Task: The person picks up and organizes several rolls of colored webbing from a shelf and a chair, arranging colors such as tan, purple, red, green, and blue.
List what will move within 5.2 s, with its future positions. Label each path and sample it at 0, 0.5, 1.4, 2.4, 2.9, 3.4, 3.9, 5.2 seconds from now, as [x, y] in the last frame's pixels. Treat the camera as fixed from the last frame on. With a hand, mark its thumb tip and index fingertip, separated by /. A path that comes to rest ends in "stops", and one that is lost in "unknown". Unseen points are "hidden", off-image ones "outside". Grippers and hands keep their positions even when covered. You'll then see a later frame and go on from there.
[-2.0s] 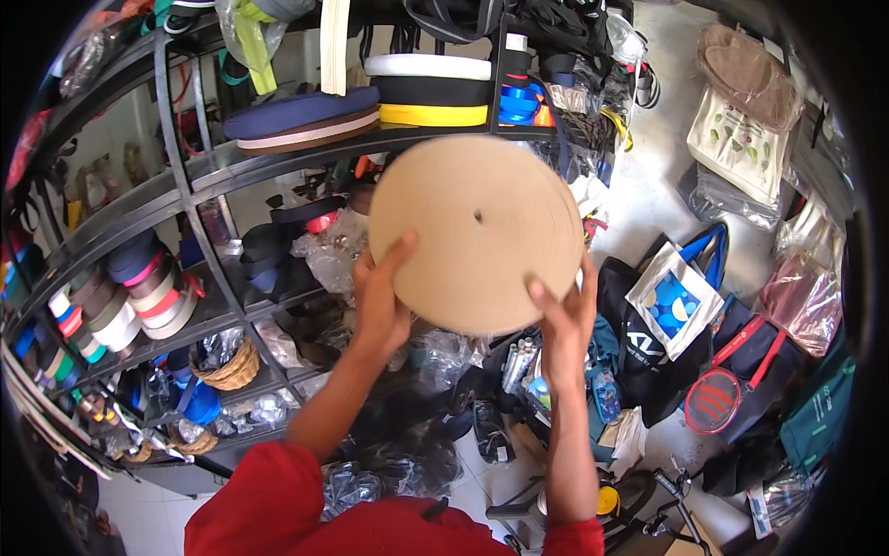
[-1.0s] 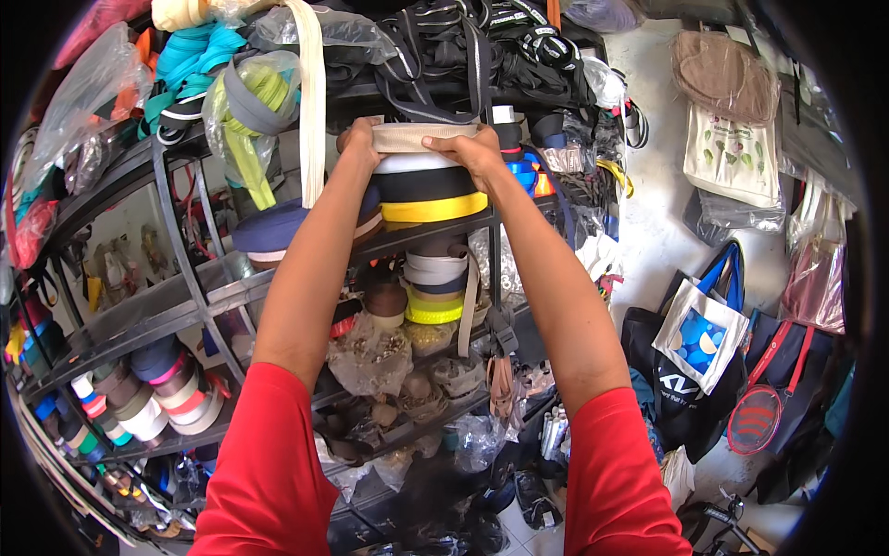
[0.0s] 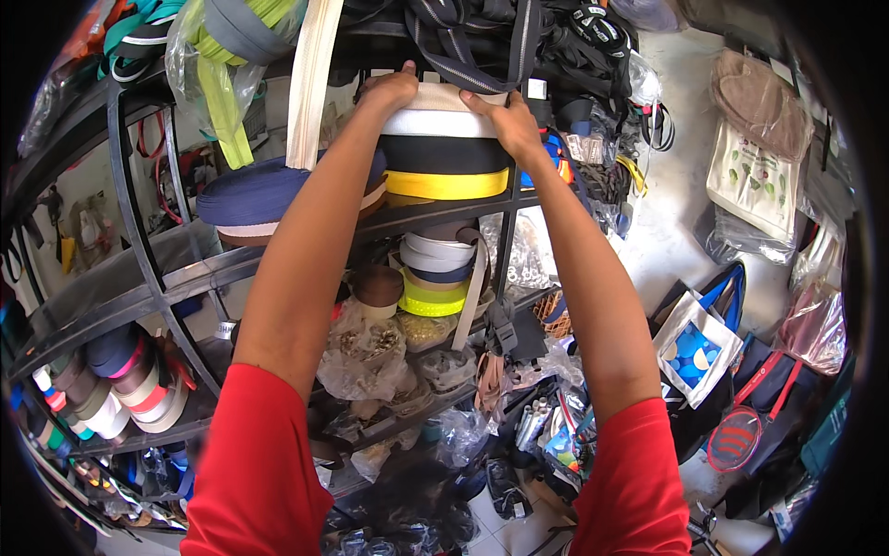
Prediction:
left hand: [409, 58]/[379, 76] [449, 85]/[375, 92] [445, 93]/[379, 106] [505, 280]/[481, 242] [517, 524]/[509, 512] outside/[501, 553] unknown
right hand: [462, 99]/[512, 92] [489, 106]/[518, 103] [471, 104]/[519, 101] [507, 411]/[515, 395] outside outside outside unknown

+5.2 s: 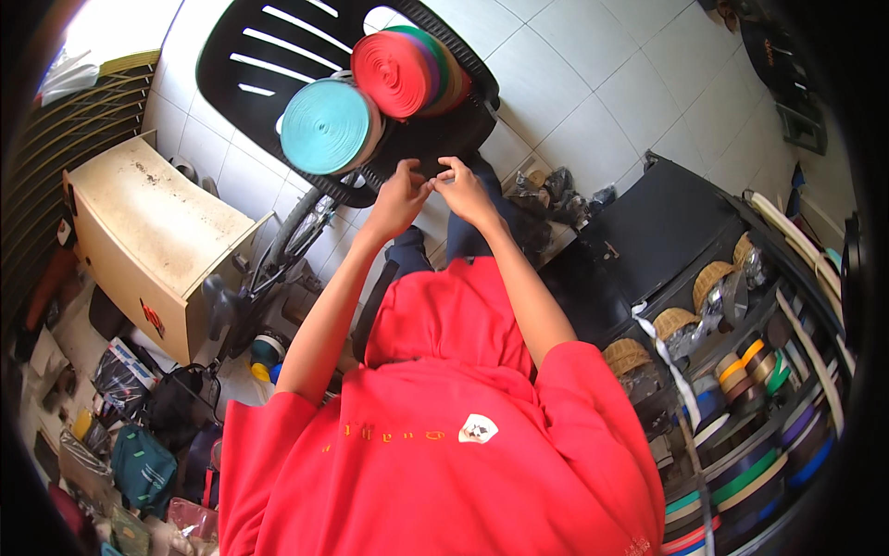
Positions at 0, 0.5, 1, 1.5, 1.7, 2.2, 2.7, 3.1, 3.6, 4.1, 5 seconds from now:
purple webbing roll: [420, 64] [420, 64] [416, 64] [415, 62] [415, 60] [407, 68] [403, 75] [411, 75] [457, 81] [518, 81] [526, 83]
red webbing roll: [390, 74] [392, 68] [387, 70] [387, 74] [386, 73] [376, 76] [357, 85] [352, 90] [354, 92] [367, 83] [397, 73]
left hand: [429, 184]/[413, 158] [436, 90]/[380, 68] [429, 90]/[385, 77] [429, 102]/[390, 81] [428, 102]/[390, 81] [411, 103]/[374, 83] [378, 103]/[349, 97] [365, 108]/[346, 104] [361, 106]/[345, 105] [392, 97]/[361, 91] [450, 98]/[414, 33]
right hand: [432, 179]/[443, 159] [441, 75]/[443, 66] [425, 77]/[442, 58] [420, 77]/[440, 58] [419, 73]/[437, 61] [405, 73]/[422, 58] [405, 74]/[420, 64] [418, 75]/[429, 64] [480, 81]/[490, 69] [548, 96]/[556, 84] [570, 118]/[577, 75]

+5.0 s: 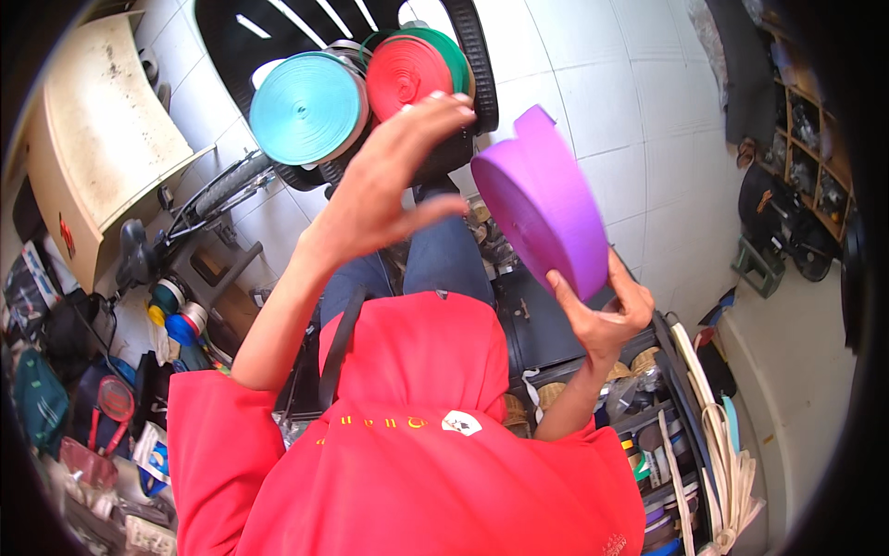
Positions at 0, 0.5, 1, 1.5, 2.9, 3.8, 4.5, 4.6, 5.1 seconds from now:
purple webbing roll: [542, 206] [296, 393] [158, 469] [139, 455] outside outside outside outside outside
left hand: [463, 201]/[471, 110] [261, 372]/[222, 347] [164, 476]/[142, 433] [173, 484]/[156, 459] outside outside outside outside outside
right hand: [564, 272]/[597, 240] [363, 439]/[304, 417] [173, 509]/[121, 478] [120, 454]/[121, 448] outside outside outside outside outside

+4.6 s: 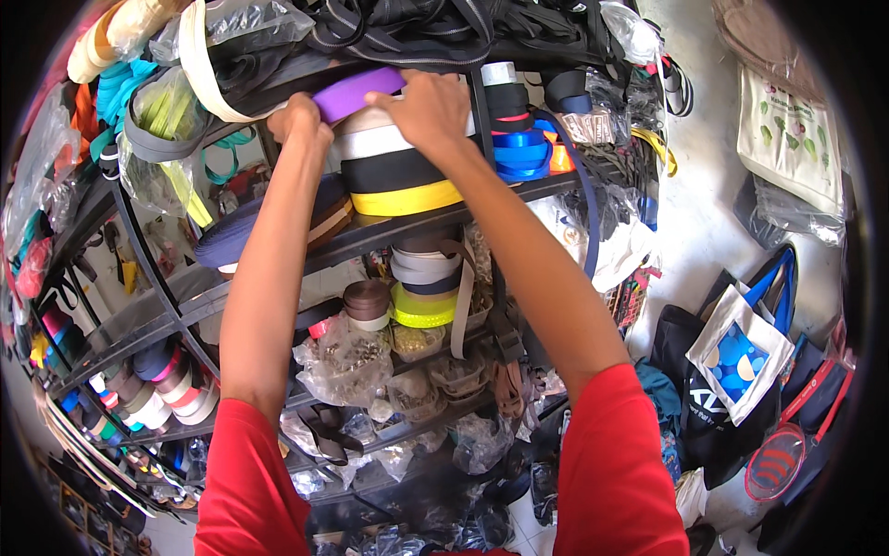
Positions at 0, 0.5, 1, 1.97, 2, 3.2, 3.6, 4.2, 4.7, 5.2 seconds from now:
purple webbing roll: [357, 93] [376, 92] [391, 84] [393, 87] [393, 87] [393, 87] hidden hidden hidden hidden
left hand: [302, 95]/[292, 102] [331, 75]/[326, 97] [363, 84]/[339, 97] [460, 339]/[434, 299] [460, 365]/[437, 328] [445, 526]/[462, 512] outside outside outside outside
right hand: [365, 101]/[408, 78] [413, 83]/[439, 86] [433, 83]/[442, 68] [379, 211]/[378, 183] [366, 228]/[361, 200] [249, 244]/[293, 217] [382, 469]/[413, 466] outside outside unknown

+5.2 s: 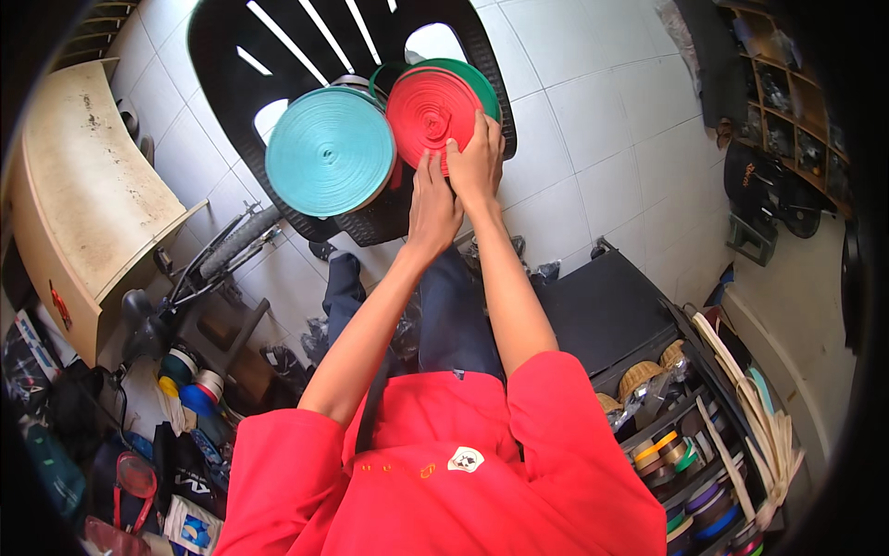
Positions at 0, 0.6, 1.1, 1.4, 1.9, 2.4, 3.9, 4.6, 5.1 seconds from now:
red webbing roll: [435, 120] [433, 124] [467, 174] [477, 268] [426, 284] [423, 262] [390, 205] stops
green webbing roll: [469, 86] [469, 86] [469, 86] [469, 86] [469, 86] [469, 86] [469, 86] [443, 124] [452, 148]
left hand: [464, 189]/[441, 155] [477, 158]/[441, 127] [468, 217]/[450, 156] [452, 263]/[454, 222] [374, 248]/[383, 227] [372, 251]/[384, 249] [347, 215]/[346, 208] [422, 148]/[433, 155] [423, 173]/[432, 171]
right hand: [455, 141]/[482, 112] [457, 137]/[479, 122] [497, 208]/[511, 187] [513, 292]/[527, 263] [488, 292]/[494, 273] [463, 277]/[465, 264] [418, 228]/[424, 228] [477, 97]/[500, 76] [482, 159]/[503, 136]

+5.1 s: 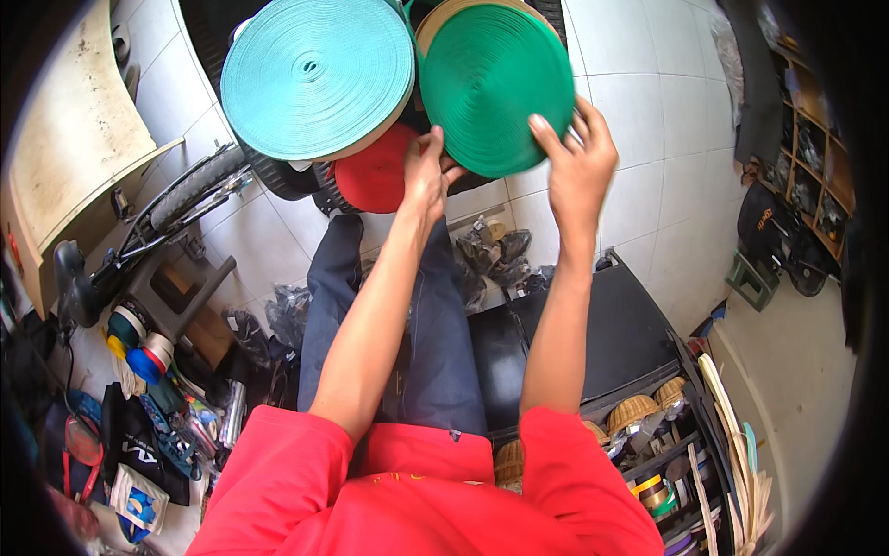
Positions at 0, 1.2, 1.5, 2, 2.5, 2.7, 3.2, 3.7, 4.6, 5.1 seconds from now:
green webbing roll: [496, 90] [392, 305] [381, 324] [386, 327] [408, 304] [408, 289] [385, 179] [390, 173] stops
golden tan webbing roll: [465, 17] [465, 17] [465, 17] [465, 17] [465, 17] [465, 17] [465, 17] [465, 17] [492, 186] [416, 240]
left hand: [437, 130]/[447, 131] [349, 223]/[366, 218] [374, 245]/[394, 242] [412, 263]/[407, 258] [373, 256]/[379, 245] [357, 265]/[363, 257] [333, 175]/[332, 165] [389, 171]/[376, 161] [411, 175]/[419, 168] [368, 226]/[333, 199]
right hand: [534, 118]/[564, 96] [458, 322]/[462, 270] [449, 325]/[447, 276] [426, 265]/[431, 235] [475, 265]/[473, 252] [476, 262]/[473, 254] [441, 154]/[442, 143] [551, 124]/[577, 120] [521, 240]/[540, 209] [448, 279]/[458, 246]

